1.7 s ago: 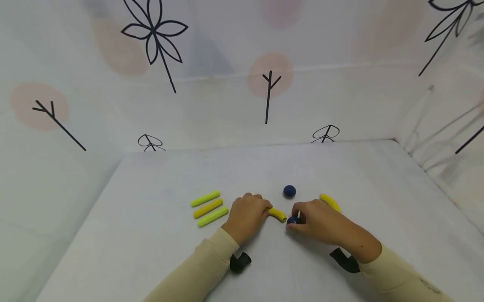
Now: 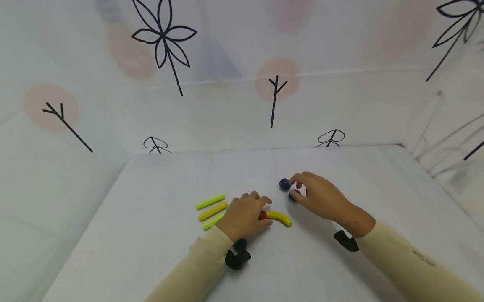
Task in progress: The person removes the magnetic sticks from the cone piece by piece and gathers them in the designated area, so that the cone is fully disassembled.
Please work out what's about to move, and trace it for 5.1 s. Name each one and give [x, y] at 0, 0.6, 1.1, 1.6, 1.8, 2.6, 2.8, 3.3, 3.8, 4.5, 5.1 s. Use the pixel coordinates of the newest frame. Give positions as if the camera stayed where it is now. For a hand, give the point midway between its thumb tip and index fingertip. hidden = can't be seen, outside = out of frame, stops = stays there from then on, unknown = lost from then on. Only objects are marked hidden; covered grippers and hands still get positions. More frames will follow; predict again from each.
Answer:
curved yellow magnetic stick: [279, 216] [283, 219] [288, 225] [294, 225] [301, 215] [350, 199] [346, 201] [343, 204] stops
red magnetic ball: [262, 216] [266, 219] [271, 221] stops
left hand: [278, 214] [273, 222] [279, 224] [280, 224] [280, 225] [280, 224] [280, 224] [280, 224] [276, 220] [266, 225] [268, 226]
right hand: [298, 191] [293, 225] [298, 234] [305, 234] [313, 225] [361, 210] [357, 211] [355, 212] [334, 207] [279, 224] [278, 226]

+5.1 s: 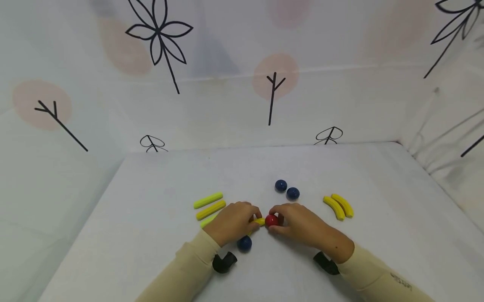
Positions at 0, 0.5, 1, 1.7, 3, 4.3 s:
red magnetic ball: [271, 221] [276, 215] [280, 194] [277, 198] [281, 200] [281, 200]
curved yellow magnetic stick: [258, 222] [259, 223] [259, 223] [258, 223] [269, 234] [289, 248]
dark blue magnetic ball: [244, 243] [244, 243] [244, 243] [244, 243] [261, 254] [269, 247]
left hand: [267, 225] [267, 226] [267, 225] [267, 225] [280, 233] [281, 252]
right hand: [277, 225] [281, 218] [285, 198] [283, 200] [290, 236] [293, 252]

